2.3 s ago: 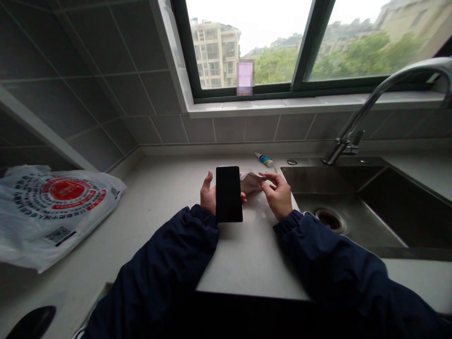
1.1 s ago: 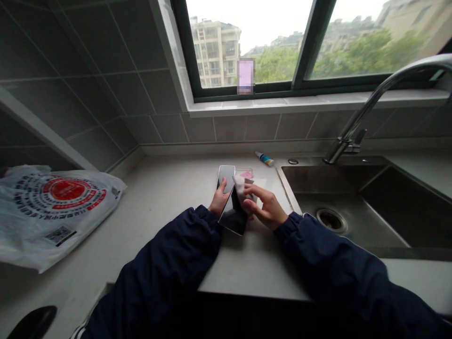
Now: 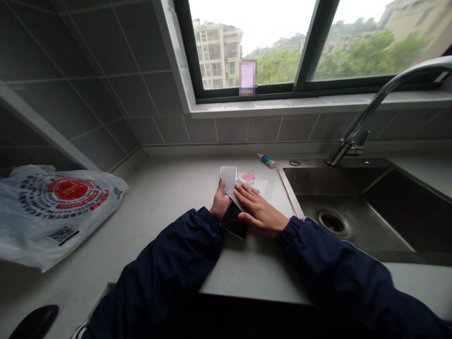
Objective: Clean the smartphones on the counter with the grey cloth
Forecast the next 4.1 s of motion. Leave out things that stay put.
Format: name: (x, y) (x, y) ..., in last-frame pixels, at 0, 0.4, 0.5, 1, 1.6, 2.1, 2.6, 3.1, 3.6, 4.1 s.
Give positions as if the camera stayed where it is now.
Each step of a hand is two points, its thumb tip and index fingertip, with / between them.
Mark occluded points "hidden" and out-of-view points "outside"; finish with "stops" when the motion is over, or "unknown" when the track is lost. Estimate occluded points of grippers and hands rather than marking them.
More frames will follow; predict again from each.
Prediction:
grey cloth: (241, 195) (235, 201) (233, 204) (240, 195) (246, 187) (248, 187) (248, 190) (247, 194) (247, 196) (246, 197)
right hand: (237, 217)/(231, 190) (240, 239)/(221, 212) (239, 243)/(221, 215) (238, 212)/(228, 196) (242, 201)/(240, 182) (243, 201)/(239, 186) (253, 194)/(243, 186) (243, 201)/(239, 192) (242, 203)/(238, 193) (237, 212)/(230, 194)

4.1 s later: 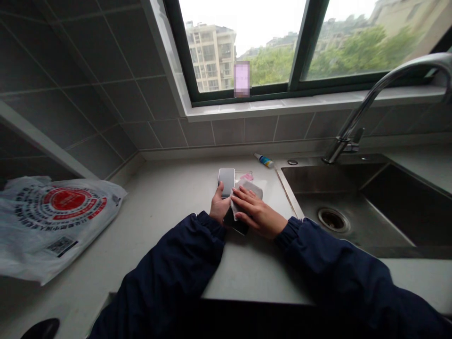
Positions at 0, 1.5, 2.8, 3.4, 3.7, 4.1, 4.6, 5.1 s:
right hand: (237, 215)/(229, 198) (242, 203)/(239, 184) (241, 205)/(237, 186) (238, 210)/(236, 186) (234, 223)/(229, 194) (238, 211)/(232, 189) (239, 206)/(239, 183) (237, 212)/(235, 188)

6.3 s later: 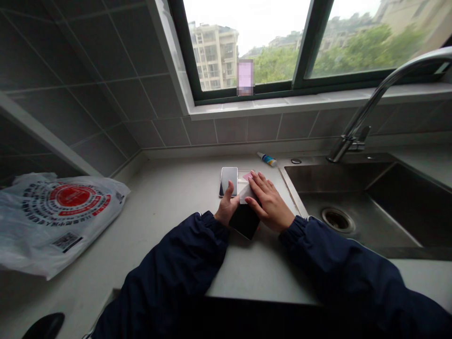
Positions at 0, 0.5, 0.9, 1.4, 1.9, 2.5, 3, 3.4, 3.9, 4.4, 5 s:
white smartphone with black screen: (248, 215) (245, 208) (240, 198) (241, 198) (244, 208) (244, 207) (240, 201) (237, 194) (237, 195) (240, 197) (244, 208)
grey cloth: (250, 191) (245, 195) (232, 204) (232, 203) (245, 196) (248, 187) (243, 190) (238, 196) (236, 209) (239, 200) (250, 193)
left hand: (229, 180)/(258, 184) (224, 179)/(251, 177) (213, 178)/(245, 182) (212, 179)/(249, 187) (222, 179)/(252, 177) (226, 179)/(251, 177) (220, 177)/(245, 173) (215, 177)/(242, 176) (214, 177)/(243, 176) (218, 178)/(245, 177) (226, 178)/(253, 179)
right hand: (246, 198)/(247, 177) (238, 216)/(233, 189) (237, 239)/(223, 219) (236, 232)/(223, 212) (240, 208)/(233, 189) (245, 200)/(247, 178) (243, 203)/(241, 184) (239, 219)/(229, 207) (238, 215)/(231, 213) (240, 209)/(235, 194) (247, 197)/(252, 175)

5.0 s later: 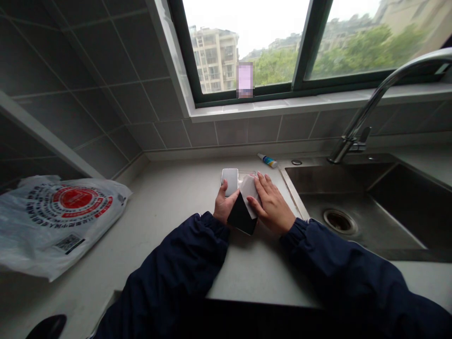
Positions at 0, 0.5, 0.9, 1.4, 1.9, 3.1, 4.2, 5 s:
white smartphone with black screen: (245, 210) (241, 202) (238, 197) (240, 197) (246, 199) (245, 208) (231, 193) (234, 195)
grey cloth: (251, 194) (244, 198) (239, 202) (237, 219) (238, 208) (241, 202) (239, 207) (240, 207)
left hand: (227, 180)/(254, 180) (221, 179)/(247, 176) (215, 179)/(242, 176) (218, 180)/(244, 180) (221, 181)/(251, 182) (225, 180)/(254, 180) (214, 181)/(239, 182) (218, 180)/(242, 181)
right hand: (248, 198)/(253, 176) (243, 205)/(242, 183) (242, 212)/(233, 195) (239, 228)/(227, 219) (241, 214)/(230, 202) (242, 211)/(237, 189) (240, 217)/(230, 210) (240, 216)/(231, 212)

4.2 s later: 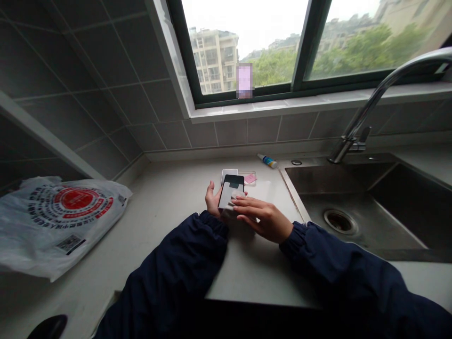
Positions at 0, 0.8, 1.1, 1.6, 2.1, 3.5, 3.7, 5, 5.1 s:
white smartphone with black screen: (231, 193) (234, 195) (234, 196) (237, 196) (243, 207) (247, 210) (247, 210) (250, 213) (249, 214)
grey cloth: (239, 207) (239, 207) (238, 207) (237, 203) (249, 195) (245, 198) (243, 199) (247, 201) (250, 200)
left hand: (213, 181)/(239, 182) (218, 181)/(242, 181) (219, 181)/(242, 181) (222, 181)/(245, 180) (229, 181)/(253, 182) (233, 182)/(253, 181) (231, 182)/(253, 183) (233, 183)/(256, 181) (234, 183)/(258, 182)
right hand: (240, 218)/(230, 211) (240, 216)/(231, 213) (240, 217)/(231, 211) (240, 212)/(234, 195) (244, 202)/(249, 183) (240, 211)/(238, 190) (238, 215)/(234, 194) (246, 203)/(242, 184) (249, 200)/(246, 181)

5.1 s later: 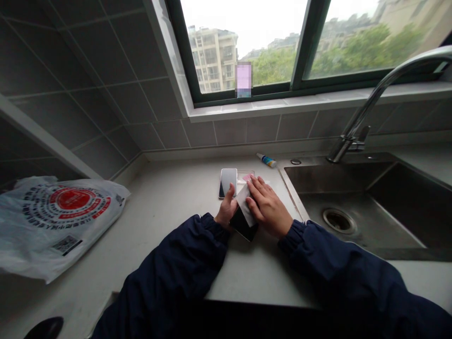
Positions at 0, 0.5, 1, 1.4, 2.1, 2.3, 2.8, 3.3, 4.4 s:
white smartphone with black screen: (248, 214) (242, 206) (247, 214) (243, 200) (225, 188) (224, 187) (232, 189) (235, 185) (240, 199)
grey cloth: (249, 200) (250, 191) (250, 196) (240, 207) (249, 210) (251, 213) (252, 220) (254, 215) (277, 182)
left hand: (233, 183)/(257, 182) (230, 183)/(249, 180) (238, 185)/(260, 189) (226, 181)/(250, 183) (208, 178)/(225, 172) (210, 177)/(225, 172) (214, 177)/(234, 175) (221, 177)/(235, 178) (225, 179)/(250, 188)
right hand: (248, 199)/(245, 181) (254, 190)/(252, 175) (252, 194)/(246, 179) (238, 214)/(228, 198) (246, 201)/(240, 197) (245, 194)/(243, 198) (241, 202)/(241, 207) (247, 195)/(247, 201) (271, 176)/(269, 164)

